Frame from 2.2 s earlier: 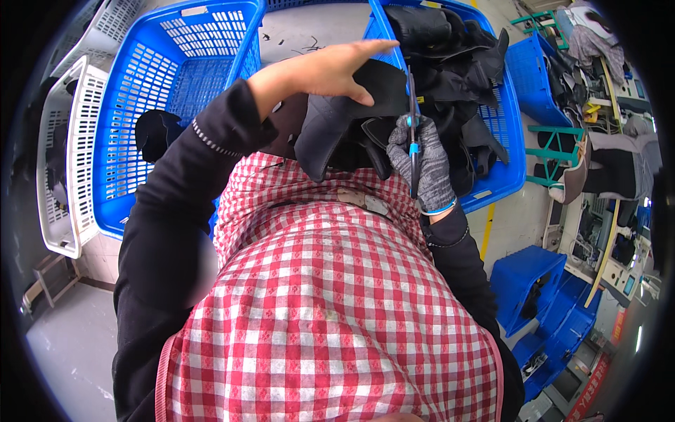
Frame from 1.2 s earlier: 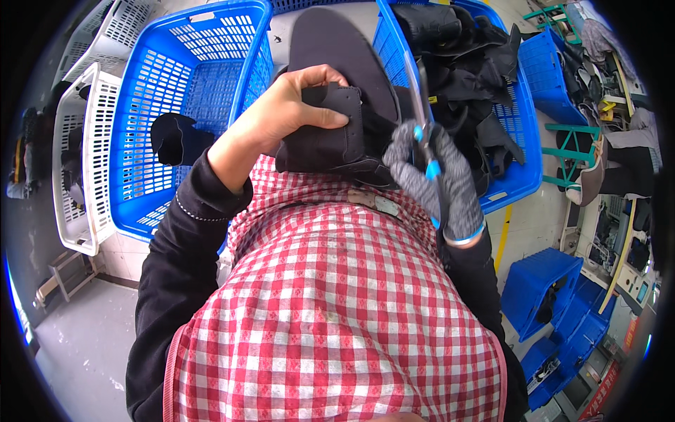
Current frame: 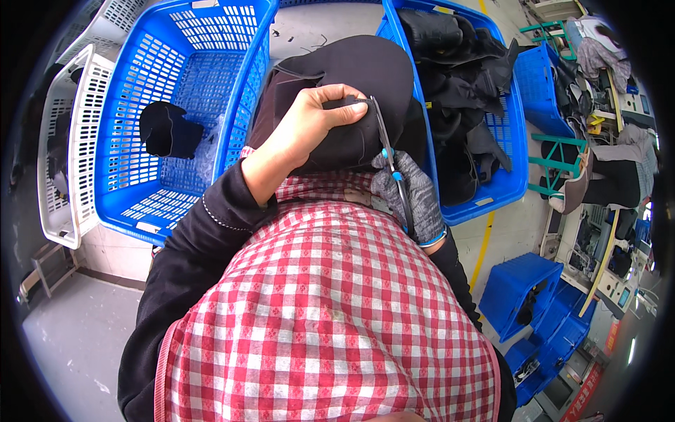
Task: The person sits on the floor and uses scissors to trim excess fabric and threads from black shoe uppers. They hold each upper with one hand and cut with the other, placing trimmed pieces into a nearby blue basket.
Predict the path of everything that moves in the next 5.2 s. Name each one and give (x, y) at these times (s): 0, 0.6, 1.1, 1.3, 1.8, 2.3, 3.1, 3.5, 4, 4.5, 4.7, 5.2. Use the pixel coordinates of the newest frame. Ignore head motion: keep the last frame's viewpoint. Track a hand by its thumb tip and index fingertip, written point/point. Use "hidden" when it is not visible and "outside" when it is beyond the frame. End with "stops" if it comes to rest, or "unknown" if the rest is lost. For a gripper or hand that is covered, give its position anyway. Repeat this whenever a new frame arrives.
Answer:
blue-handled scissors: (389, 158) (391, 164) (400, 170) (421, 160) (456, 145) (471, 122) (507, 109) (408, 97) (411, 94) (443, 121) (439, 120) (440, 129)
black shoe upper: (346, 109) (345, 111) (349, 112) (347, 118) (339, 114) (373, 89) (370, 133) (361, 152) (379, 149) (385, 153) (387, 157) (394, 163)
left hand: (365, 109)/(367, 105) (365, 120)/(371, 115) (368, 128)/(372, 121) (367, 127)/(371, 120) (314, 63)/(325, 58) (334, 31)/outside (330, 57)/(336, 43) (378, 58)/(392, 45) (365, 108)/(377, 91) (386, 109)/(390, 98) (394, 112)/(397, 104) (401, 112)/(403, 109)
right hand: (377, 177)/(378, 158) (383, 185)/(377, 171) (389, 187)/(392, 164) (406, 173)/(400, 157) (459, 149)/(444, 140) (420, 132)/(438, 109) (514, 107)/(487, 88) (409, 135)/(402, 116) (411, 128)/(401, 110) (461, 143)/(453, 113) (452, 128)/(448, 107) (472, 154)/(462, 129)

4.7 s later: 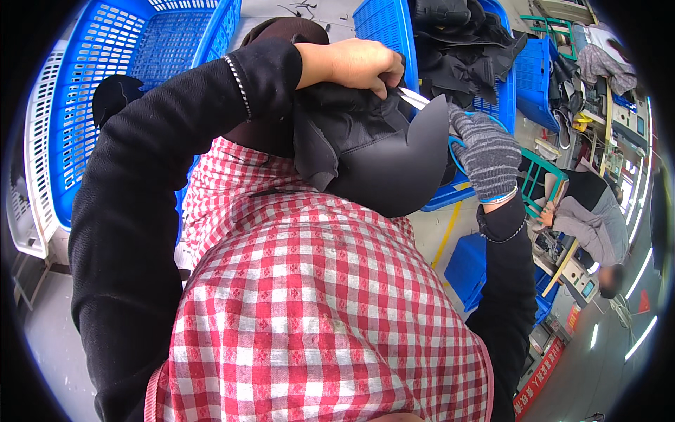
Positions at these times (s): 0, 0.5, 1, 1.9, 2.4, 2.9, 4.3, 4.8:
blue-handled scissors: (435, 112) (431, 118) (434, 117) (420, 111) (446, 96) (448, 109) (422, 144) (418, 145)
black shoe upper: (369, 142) (376, 150) (383, 150) (375, 147) (376, 134) (288, 9) (322, 98) (319, 103)
left hand: (381, 93)/(385, 84) (389, 94)/(392, 91) (392, 92)/(397, 90) (403, 78)/(408, 72) (303, 75)/(333, 44) (345, 85)/(355, 72) (352, 140)/(352, 129) (351, 144)/(353, 137)
right hand: (448, 123)/(447, 100) (463, 149)/(456, 122) (463, 137)/(468, 135) (448, 132)/(447, 122) (449, 132)/(434, 123) (446, 114)/(421, 91) (391, 163)/(395, 134) (441, 152)/(422, 127)

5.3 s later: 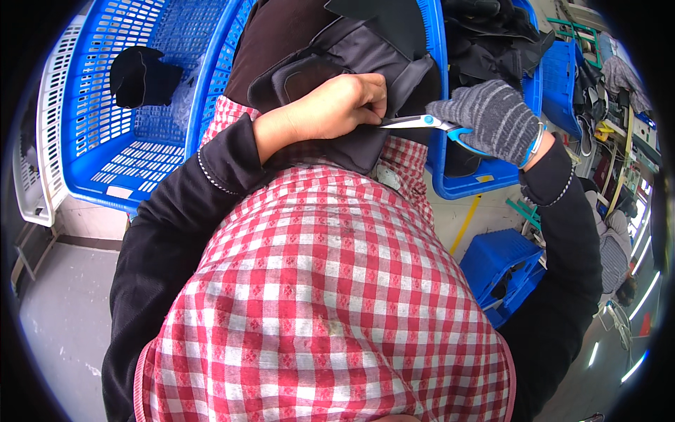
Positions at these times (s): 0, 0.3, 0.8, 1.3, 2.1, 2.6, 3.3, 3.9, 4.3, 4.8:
blue-handled scissors: (438, 123) (437, 125) (473, 105) (491, 72) (419, 146) (419, 146) (422, 154) (418, 143) (403, 117) (391, 107)
black shoe upper: (346, 76) (345, 73) (345, 68) (363, 85) (358, 105) (359, 103) (363, 103) (363, 104) (338, 52) (334, 49)
left hand: (373, 120)/(374, 114) (377, 118)/(374, 114) (364, 173)/(400, 104) (267, 48)/(295, 28) (394, 119)/(399, 88) (391, 119)/(397, 94) (394, 120)/(400, 95) (394, 119)/(396, 89) (360, 63)/(376, 43) (358, 70)/(364, 41)
right hand: (453, 124)/(435, 106) (449, 126)/(436, 109) (452, 109)/(452, 98) (476, 83)/(472, 49) (406, 166)/(411, 133) (401, 168)/(401, 133) (404, 166)/(404, 132) (400, 164)/(403, 134) (406, 136)/(377, 107) (386, 123)/(370, 101)

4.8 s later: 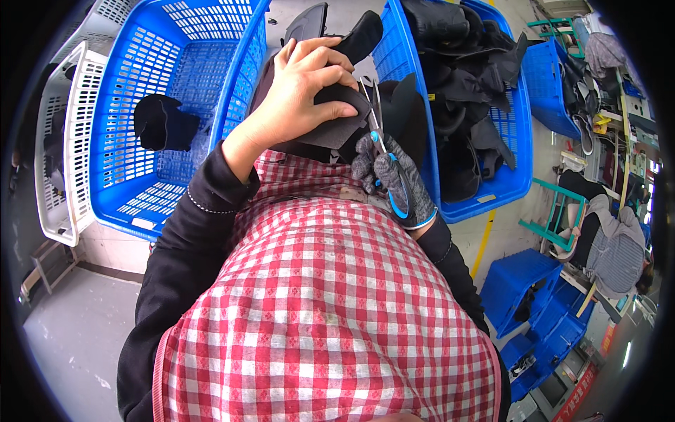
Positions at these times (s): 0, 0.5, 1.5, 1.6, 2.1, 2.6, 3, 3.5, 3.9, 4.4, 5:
blue-handled scissors: (380, 143) (382, 143) (413, 148) (414, 148) (411, 144) (407, 137) stops
left hand: (348, 113)/(349, 87) (352, 112)/(351, 87) (357, 115)/(346, 30) (357, 117)/(344, 30) unknown
right hand: (375, 158)/(361, 141) (376, 151)/(365, 136) (414, 155)/(398, 151) (418, 156)/(399, 153) (417, 145)/(398, 149) (404, 151)/(389, 140) (398, 151)/(388, 136) (386, 147)/(384, 127) (381, 149)/(383, 126) (376, 148)/(382, 123) (380, 147)/(389, 117)

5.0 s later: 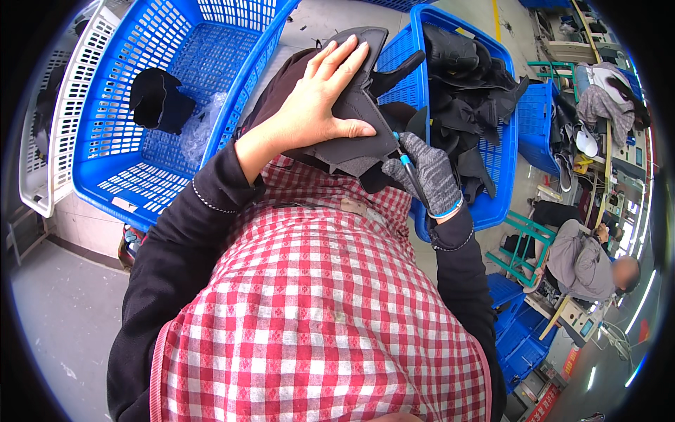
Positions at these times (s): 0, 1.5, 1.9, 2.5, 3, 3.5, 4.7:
blue-handled scissors: (402, 154) (391, 145) (438, 146) (441, 149) (468, 165) (470, 173) (437, 189)
black shoe upper: hidden (354, 115) (382, 101) (388, 119) (422, 114) (432, 133) (428, 118)
right hand: (380, 163)/(392, 136) (360, 164)/(390, 138) (407, 160)/(419, 137) (413, 146)/(436, 133) (437, 159)/(460, 146) (441, 167)/(469, 160) (427, 200)/(425, 182)

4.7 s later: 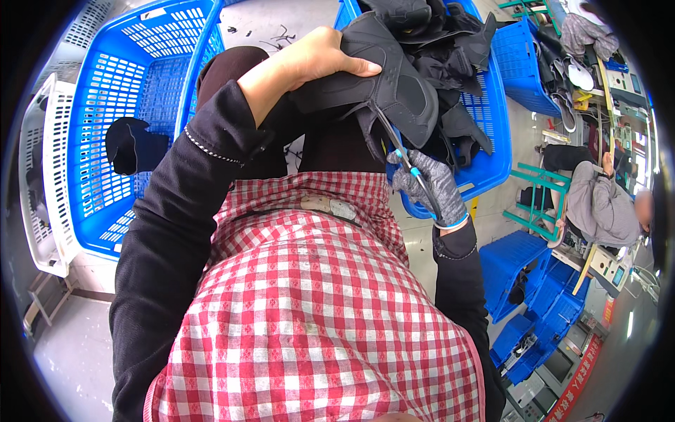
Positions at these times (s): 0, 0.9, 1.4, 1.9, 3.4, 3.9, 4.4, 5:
blue-handled scissors: (406, 160) (402, 157) (400, 154) (400, 154) (422, 102) (409, 103) (415, 120) (354, 182)
black shoe upper: (374, 84) (372, 83) (367, 84) (370, 82) (358, 75) (353, 81) (310, 1) (366, 78)
left hand: (377, 73)/(348, 62) (375, 73)/(348, 62) (371, 73)/(348, 61) (369, 71)/(349, 52) (347, 111)/(332, 66) (345, 107)/(331, 62) (265, 94)/(267, 29) (293, 110)/(300, 83)
right hand: (397, 175)/(392, 155) (396, 168)/(386, 157) (392, 177)/(387, 155) (393, 172)/(387, 153) (365, 105)/(413, 86) (376, 118)/(398, 93) (408, 131)/(389, 123) (376, 142)/(357, 122)

